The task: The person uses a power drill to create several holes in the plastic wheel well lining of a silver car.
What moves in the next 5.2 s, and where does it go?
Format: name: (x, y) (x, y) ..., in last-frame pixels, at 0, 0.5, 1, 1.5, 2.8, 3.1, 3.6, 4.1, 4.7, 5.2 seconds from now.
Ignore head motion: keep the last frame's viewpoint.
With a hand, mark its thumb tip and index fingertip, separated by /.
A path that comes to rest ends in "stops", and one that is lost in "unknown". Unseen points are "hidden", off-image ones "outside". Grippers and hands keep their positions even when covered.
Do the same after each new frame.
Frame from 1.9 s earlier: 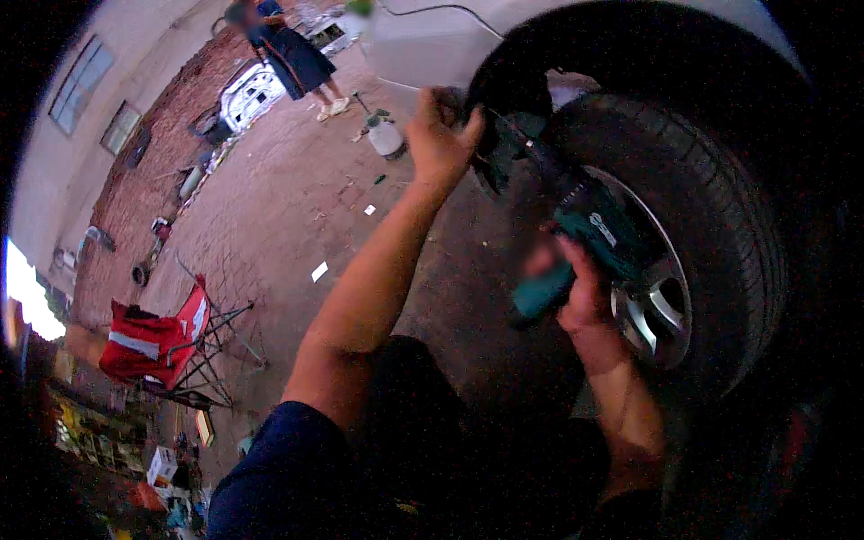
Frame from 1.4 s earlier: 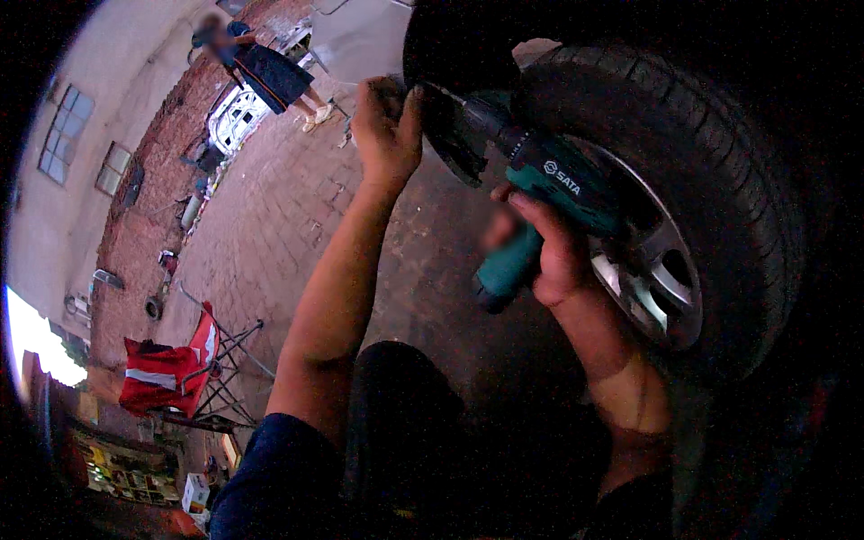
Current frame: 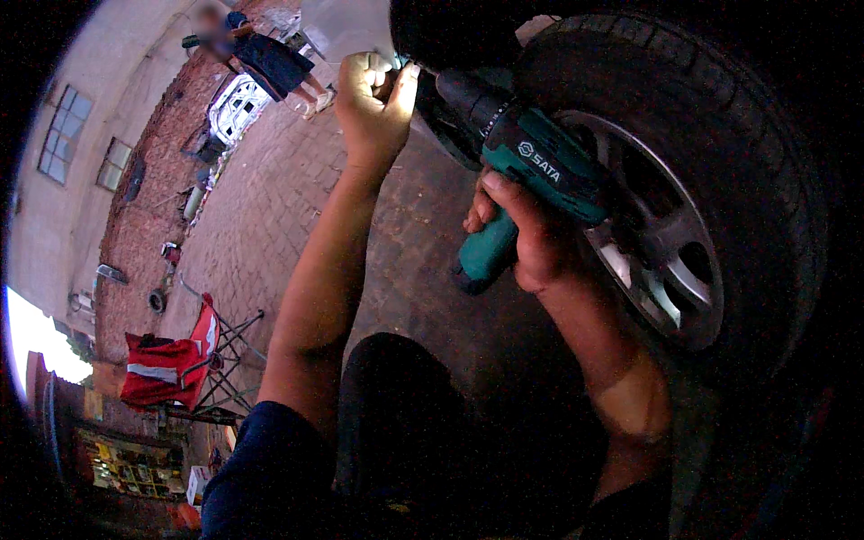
teal SATA cordless drill: (527, 165) (522, 157) (526, 155) (517, 153) (518, 243) (520, 245) (526, 245) (520, 251) (567, 232) (566, 232)
left hand: (408, 70)/(385, 72) (407, 74)/(382, 76) (408, 79)/(387, 82) (412, 73)/(384, 72) (406, 193)/(416, 187) (415, 197)/(430, 190) (422, 192)/(444, 191) (426, 194)/(446, 195) (480, 162)/(432, 157) (472, 149)/(447, 150)
right hand: (489, 179)/(484, 189) (484, 178)/(487, 193) (487, 175)/(484, 187) (485, 175)/(475, 171) (496, 272)/(492, 261) (498, 275)/(495, 267) (503, 270)/(500, 260) (504, 277)/(506, 260) (541, 251)/(531, 245) (540, 250)/(532, 245)

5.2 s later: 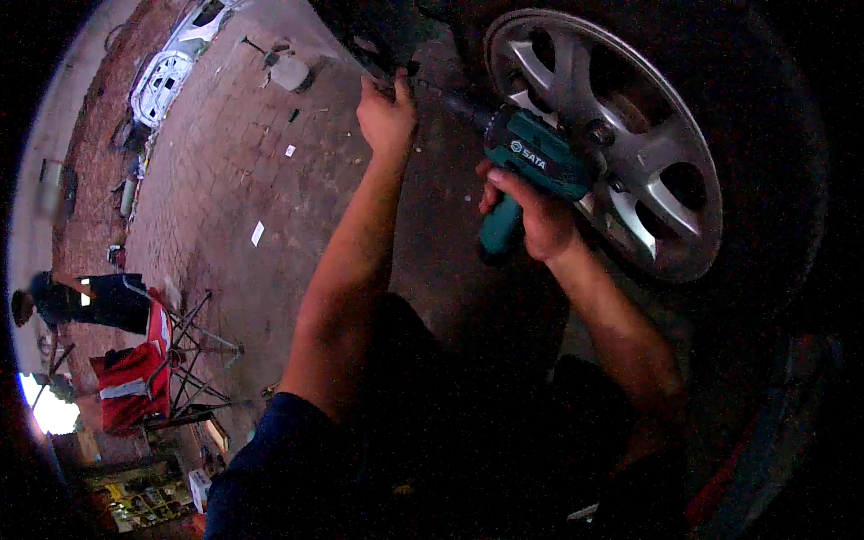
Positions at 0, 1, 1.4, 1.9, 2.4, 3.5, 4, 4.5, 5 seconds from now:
teal SATA cordless drill: (524, 154) (516, 153) (515, 146) (538, 161) (527, 157) (531, 153) (529, 141) (539, 110) (523, 76)
left hand: (404, 74)/(376, 79) (362, 61)/(332, 62) (375, 67)/(322, 56) (391, 52)/(316, 64) (379, 64)/(319, 59) (374, 70)/(329, 59) (357, 76)/(314, 65) outside outside
right hand: (494, 175)/(483, 171) (488, 173)/(476, 169) (489, 166)/(476, 162) (504, 175)/(490, 169) (494, 175)/(481, 170) (494, 169)/(481, 161) (480, 169)/(456, 155) (474, 136)/(444, 126) (467, 104)/(440, 98)

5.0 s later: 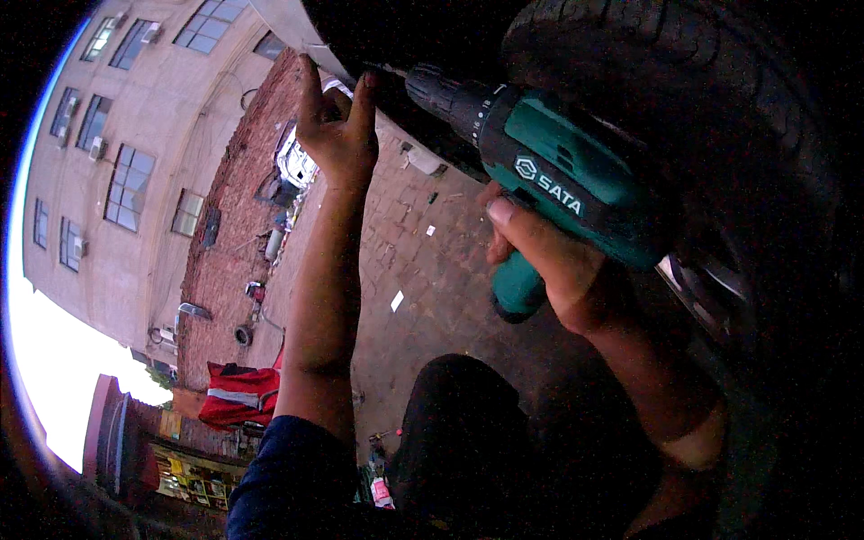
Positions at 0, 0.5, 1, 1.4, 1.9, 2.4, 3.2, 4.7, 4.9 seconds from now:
teal SATA cordless drill: (548, 173) (550, 189) (554, 199) (551, 204) (555, 203) (571, 204) (571, 227) (566, 243) (571, 230)
left hand: (371, 77)/(311, 57) (364, 89)/(303, 61) (362, 89)/(308, 57) (367, 85)/(311, 57) (395, 104)/(305, 64) (356, 140)/(363, 131) (488, 252)/(495, 234) (435, 176)/(447, 167) (443, 158)/(453, 152)
right hand: (503, 205)/(492, 201) (493, 213)/(486, 205) (515, 227)/(514, 227) (521, 232)/(521, 231) (519, 236)/(520, 230) (532, 234)/(529, 228) (540, 260)/(537, 252) (538, 275)/(537, 259) (537, 260)/(540, 245)

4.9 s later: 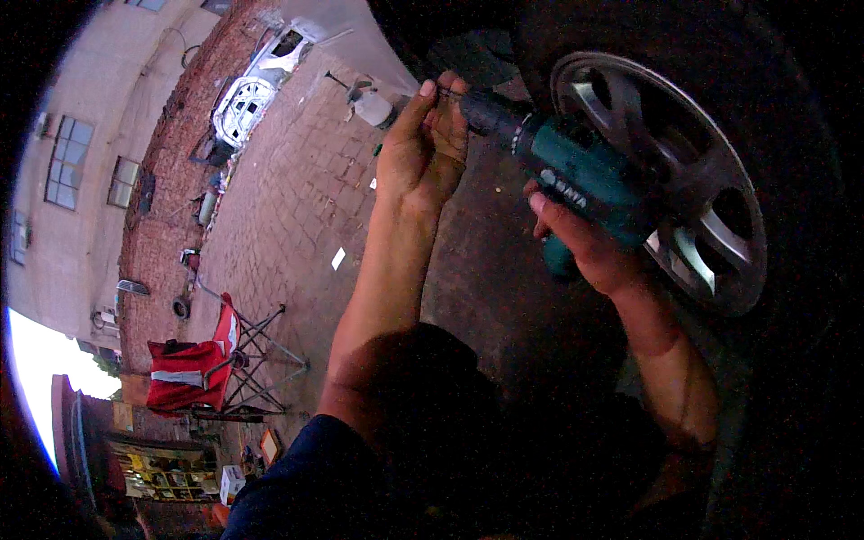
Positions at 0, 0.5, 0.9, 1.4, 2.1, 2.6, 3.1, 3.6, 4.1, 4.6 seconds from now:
teal SATA cordless drill: (571, 175) (562, 137) (557, 119) (547, 114) (540, 102) (536, 90) (539, 95) (558, 117) (528, 77) (523, 67)
left hand: (423, 89)/(434, 84) (423, 63)/(445, 55) (418, 56)/(439, 40) (405, 78)/(428, 63) (422, 115)/(406, 83) (423, 116)/(406, 82) (429, 112)/(407, 86) (448, 103)/(467, 92) (446, 83)/(454, 70) (426, 91)/(428, 74)
right hand: (533, 204)/(534, 189) (531, 161)/(518, 162) (522, 143)/(513, 143) (515, 139)/(515, 148) (508, 129)/(510, 139) (504, 122)/(507, 136) (515, 125)/(507, 132) (524, 137)/(517, 139) (502, 94)/(505, 104) (494, 98)/(507, 109)

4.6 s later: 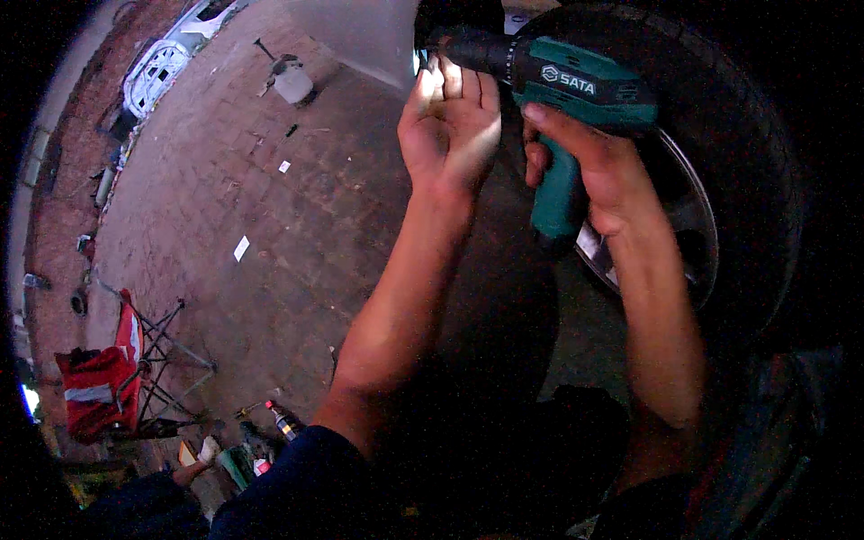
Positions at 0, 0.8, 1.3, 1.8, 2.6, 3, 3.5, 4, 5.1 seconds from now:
teal SATA cordless drill: (566, 90) (589, 97) (576, 207) (615, 133) (554, 240) (531, 310) hidden hidden hidden
left hand: (423, 76)/(430, 58) (433, 54)/(443, 64) (475, 66)/(470, 44) (441, 67)/(462, 51) (426, 159)/(429, 166) (409, 116)/(417, 128) (431, 111)/(442, 106) (430, 117)/(429, 106) (427, 162)/(433, 163)
right hand: (529, 111)/(529, 122) (555, 110)/(549, 130) (554, 104)/(546, 110) (571, 138)/(555, 153) (540, 264)/(553, 235) (536, 310)/(547, 280) (440, 100)/(442, 86) (441, 118)/(436, 95) (487, 222)/(493, 211)

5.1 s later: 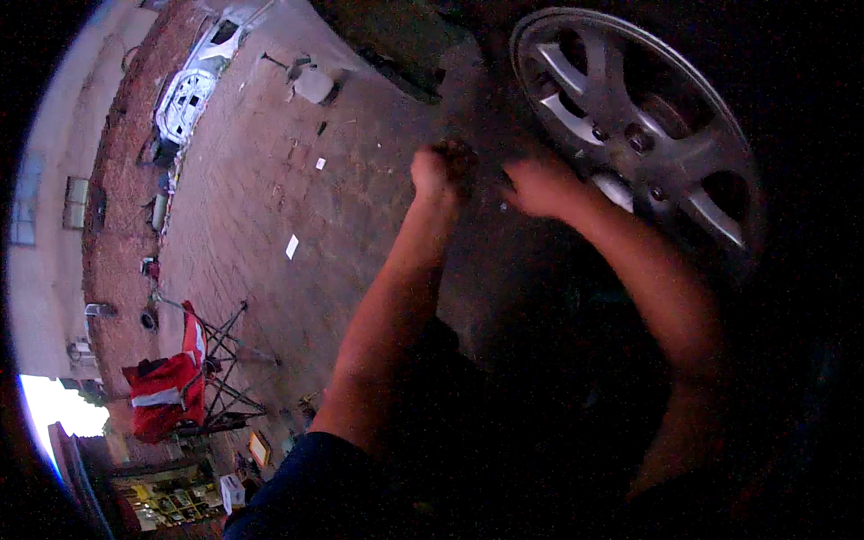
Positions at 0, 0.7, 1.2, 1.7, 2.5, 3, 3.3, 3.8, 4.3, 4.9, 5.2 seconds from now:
teal SATA cordless drill: hidden (578, 290) (610, 224) (588, 198) (567, 162) (552, 100) (551, 89) (552, 89) (540, 89) (533, 89) (531, 79)
left hand: (433, 139)/(439, 139) (450, 139)/(457, 135) (451, 118)/(458, 118) (439, 107)/(451, 100) (425, 101)/(440, 98) (393, 93)/(437, 82) (384, 87)/(413, 61) (381, 87)/(392, 51) (379, 89)/(392, 51) (404, 89)/(420, 59) (424, 89)/(435, 77)
right hand: (503, 191)/(511, 177) (593, 281)/(596, 265) (567, 248)/(568, 228) (558, 225)/(555, 230) (536, 188)/(530, 176) (527, 131)/(518, 137) (527, 125)/(521, 129) (522, 123)/(513, 127) (515, 125)/(506, 129) (509, 121)/(508, 130) (504, 115)/(506, 125)

